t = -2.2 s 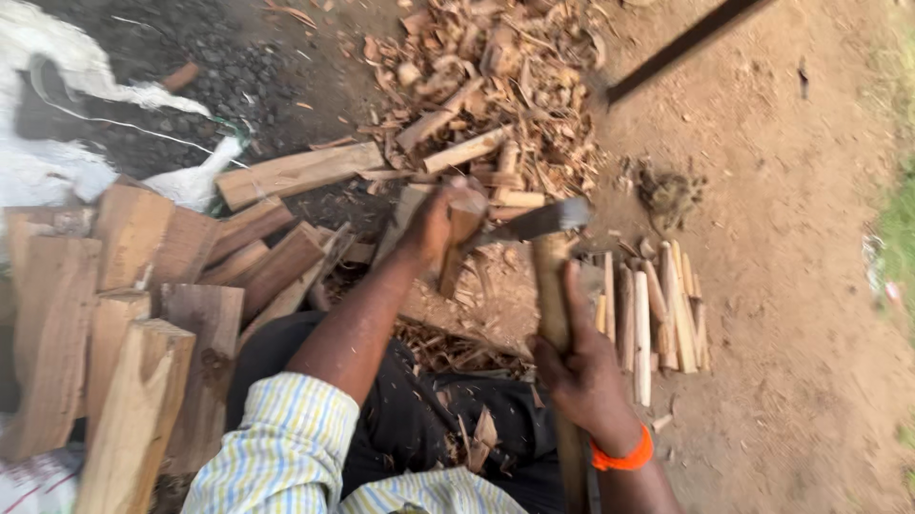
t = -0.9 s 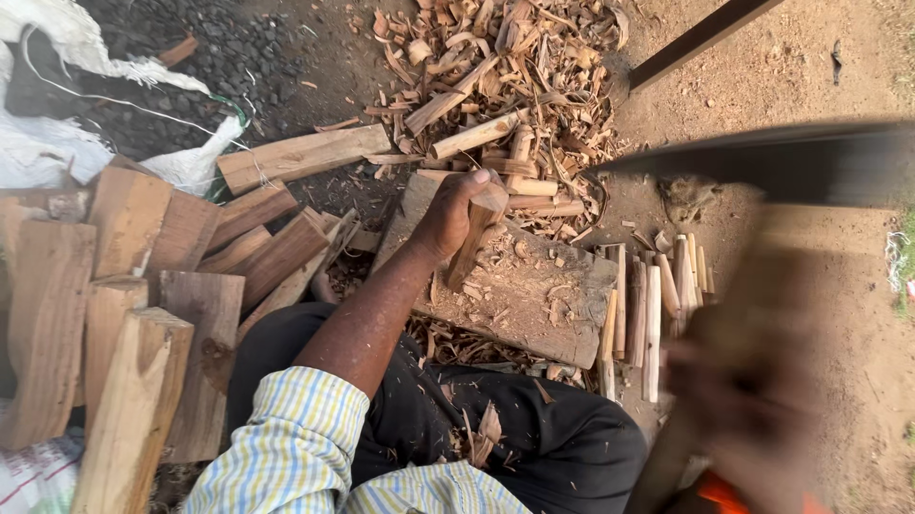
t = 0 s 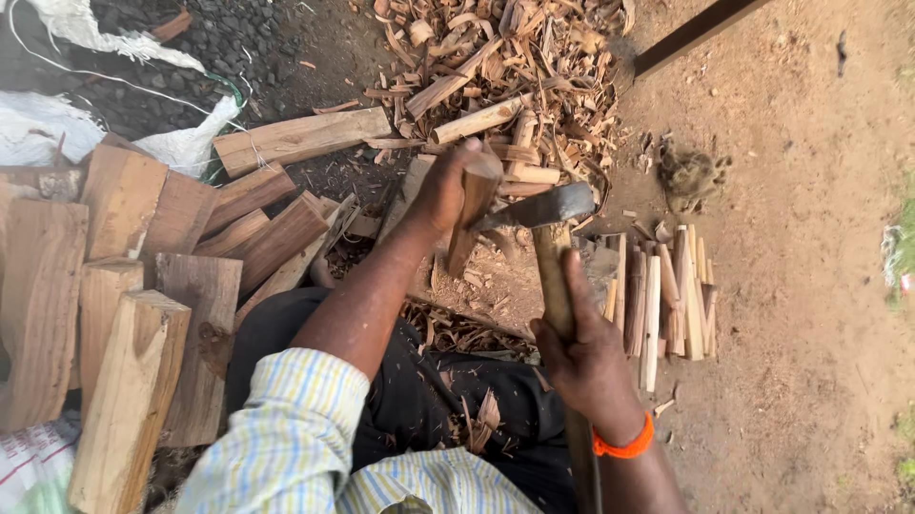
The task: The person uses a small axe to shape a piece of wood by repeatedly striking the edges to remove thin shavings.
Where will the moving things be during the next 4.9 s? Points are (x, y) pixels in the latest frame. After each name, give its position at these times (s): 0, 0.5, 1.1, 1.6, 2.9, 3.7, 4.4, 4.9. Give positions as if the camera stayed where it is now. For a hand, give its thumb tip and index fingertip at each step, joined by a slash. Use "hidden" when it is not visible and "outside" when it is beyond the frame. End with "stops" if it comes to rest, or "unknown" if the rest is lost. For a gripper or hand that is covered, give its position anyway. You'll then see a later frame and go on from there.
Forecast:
small axe with wooden handle: (558, 278) (841, 312) (558, 277) (516, 318) (710, 285) (522, 307) (576, 330) (562, 336)
tapered reddish wood stick: (472, 214) (477, 219) (466, 213) (468, 224) (467, 207) (466, 204) (472, 235) (478, 224)
left hand: (470, 144)/(493, 166) (480, 159)/(502, 181) (465, 150)/(487, 155) (473, 154)/(488, 180) (463, 145)/(486, 160) (462, 140)/(486, 167) (508, 180)/(495, 210) (476, 151)/(502, 178)
right hand: (534, 324)/(573, 250) (736, 354)/(772, 359) (546, 344)/(577, 258) (521, 358)/(523, 290) (587, 357)/(590, 310) (514, 354)/(526, 285) (561, 370)/(592, 303) (545, 369)/(579, 306)

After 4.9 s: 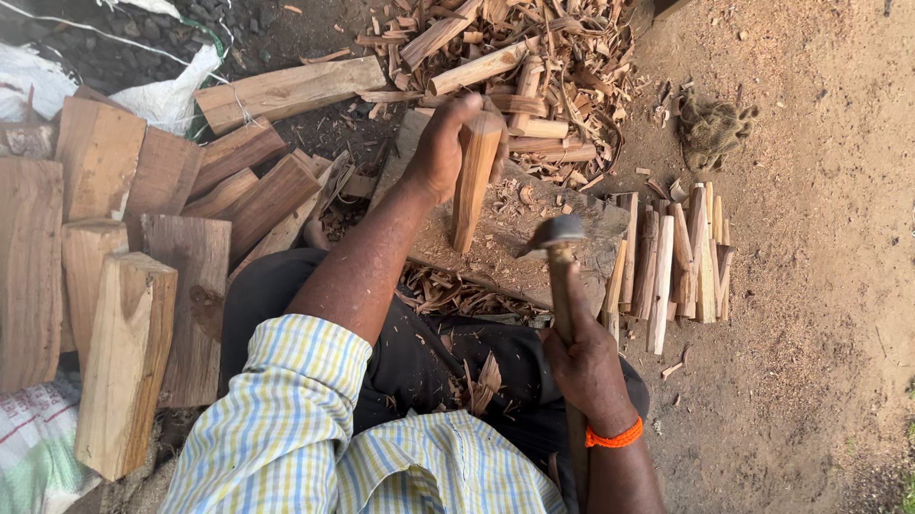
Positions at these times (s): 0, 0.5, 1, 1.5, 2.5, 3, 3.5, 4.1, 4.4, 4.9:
small axe with wooden handle: (565, 300) (653, 263) (696, 268) (652, 273) (539, 282) (510, 289) (542, 273) (585, 269) (509, 287) (501, 293)
left hand: (473, 99)/(502, 131) (486, 125)/(503, 148) (484, 119)/(500, 146) (481, 114)/(496, 143) (473, 103)/(496, 128) (481, 106)/(500, 132) stops
right hand: (547, 333)/(584, 268) (601, 324)/(684, 237) (638, 331)/(751, 257) (597, 328)/(671, 253) (525, 327)/(546, 251) (508, 329)/(518, 261) (551, 312)/(571, 249) (564, 324)/(593, 243) (509, 328)/(516, 257) (502, 329)/(506, 252)

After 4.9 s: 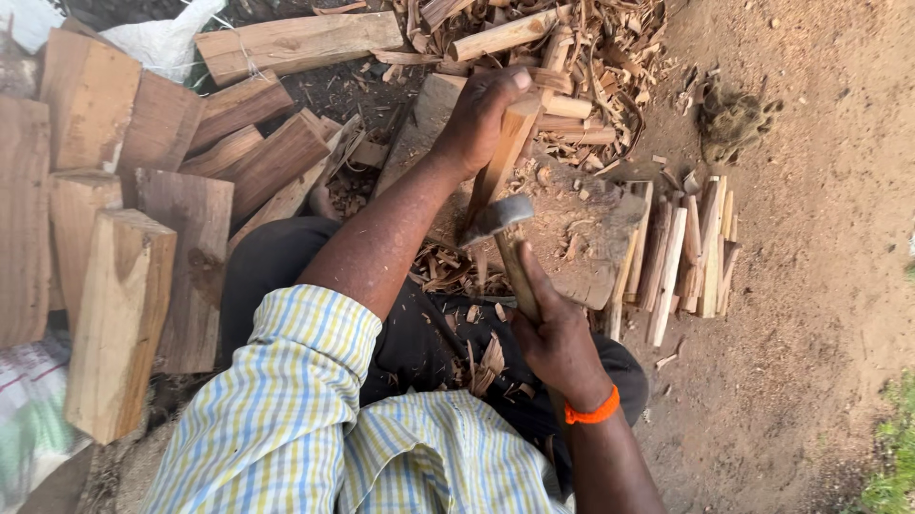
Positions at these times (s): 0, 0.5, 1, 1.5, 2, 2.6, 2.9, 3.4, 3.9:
small axe with wooden handle: (519, 281) (569, 294) (563, 290) (624, 282) (654, 277) (614, 285) (544, 282) (547, 286) (563, 296)
left hand: (514, 86)/(541, 100) (520, 69)/(518, 71) (544, 103)/(542, 81) (534, 103)/(541, 113) (534, 116)/(544, 125) (529, 109)/(538, 121) (519, 105)/(534, 113) (507, 79)/(524, 77) (525, 75)/(513, 83)
right hand: (517, 318)/(530, 240) (543, 320)/(586, 256) (536, 317)/(580, 253) (590, 327)/(655, 252) (613, 324)/(700, 248) (574, 326)/(640, 257) (526, 322)/(550, 248) (529, 322)/(563, 254) (538, 322)/(583, 256)

